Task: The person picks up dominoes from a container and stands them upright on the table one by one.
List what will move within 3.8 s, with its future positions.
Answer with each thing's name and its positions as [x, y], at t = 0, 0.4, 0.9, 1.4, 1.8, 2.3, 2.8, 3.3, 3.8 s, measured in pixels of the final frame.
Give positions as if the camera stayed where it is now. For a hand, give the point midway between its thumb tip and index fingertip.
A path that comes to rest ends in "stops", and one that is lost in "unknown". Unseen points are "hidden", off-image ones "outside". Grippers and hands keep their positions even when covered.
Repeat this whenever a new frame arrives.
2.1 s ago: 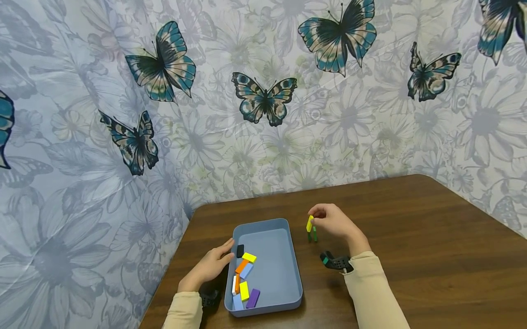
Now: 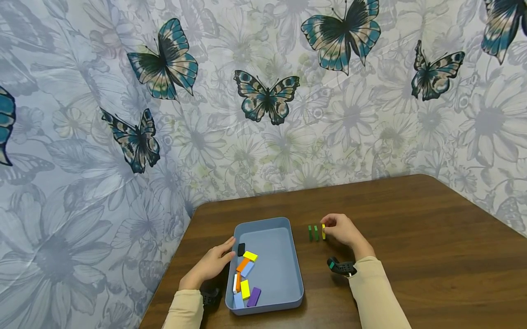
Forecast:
right hand: [323, 228] [322, 230] [322, 231] [322, 232] [324, 232] [321, 217] [290, 218] [260, 237] [251, 249]

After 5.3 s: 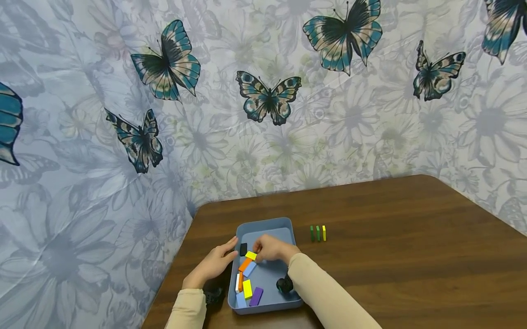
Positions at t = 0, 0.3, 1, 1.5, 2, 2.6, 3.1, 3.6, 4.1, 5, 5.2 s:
yellow domino: [251, 256] [251, 254] [251, 255] [251, 256] [251, 255] [251, 250] [257, 243] [264, 242] [267, 234] [277, 224] [282, 221]
right hand: [253, 261] [253, 261] [254, 260] [255, 260] [255, 259] [254, 253] [260, 247] [268, 245] [271, 236] [281, 225] [285, 221]

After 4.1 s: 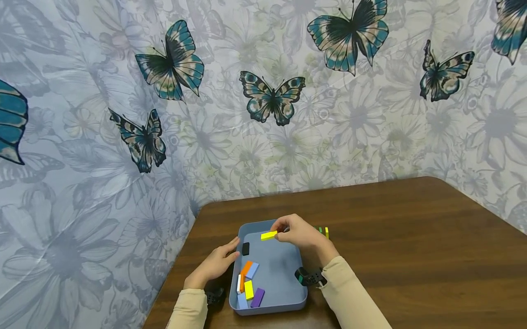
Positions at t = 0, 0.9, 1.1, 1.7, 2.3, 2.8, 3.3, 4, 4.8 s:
yellow domino: [269, 235] [278, 226] [284, 222] [297, 216] [308, 212] [319, 211] [326, 213] [332, 214] [333, 223]
right hand: [273, 237] [284, 226] [287, 222] [300, 214] [311, 211] [318, 208] [324, 209] [330, 213] [331, 222]

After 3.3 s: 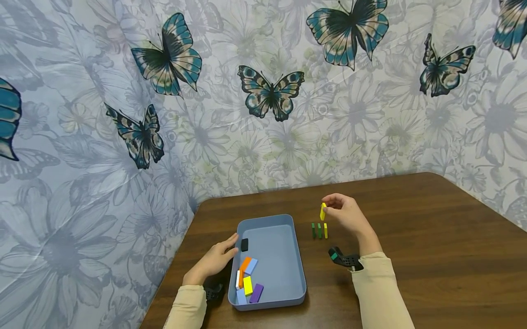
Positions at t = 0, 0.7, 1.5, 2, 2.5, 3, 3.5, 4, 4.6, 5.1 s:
yellow domino: [323, 211] [329, 212] [330, 222] [331, 227] stops
right hand: [323, 206] [328, 211] [329, 219] [330, 224] [330, 227] [330, 227] [331, 228] [333, 218] [299, 212] [275, 222]

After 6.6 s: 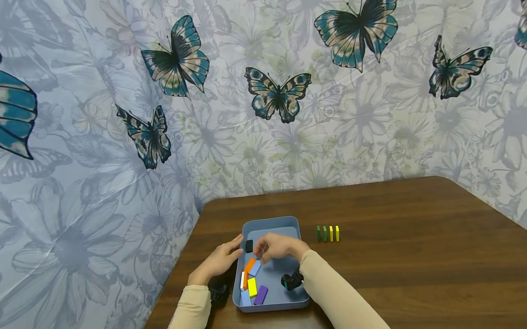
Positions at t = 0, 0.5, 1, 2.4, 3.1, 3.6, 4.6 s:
light blue domino: [255, 268] [255, 268] [258, 270] [259, 273] [259, 274] [259, 269] [263, 252]
right hand: [257, 262] [258, 266] [260, 269] [263, 274] [264, 276] [264, 271] [268, 254]

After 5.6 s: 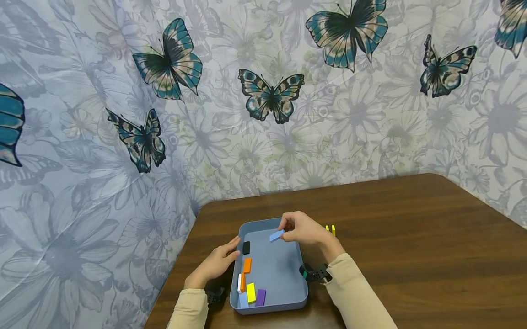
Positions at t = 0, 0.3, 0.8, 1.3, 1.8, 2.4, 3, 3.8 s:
light blue domino: [277, 236] [282, 232] [291, 226] [301, 223] [311, 221] [319, 222] [329, 220] [340, 224]
right hand: [280, 237] [286, 232] [294, 225] [302, 220] [310, 218] [319, 220] [327, 219] [339, 222]

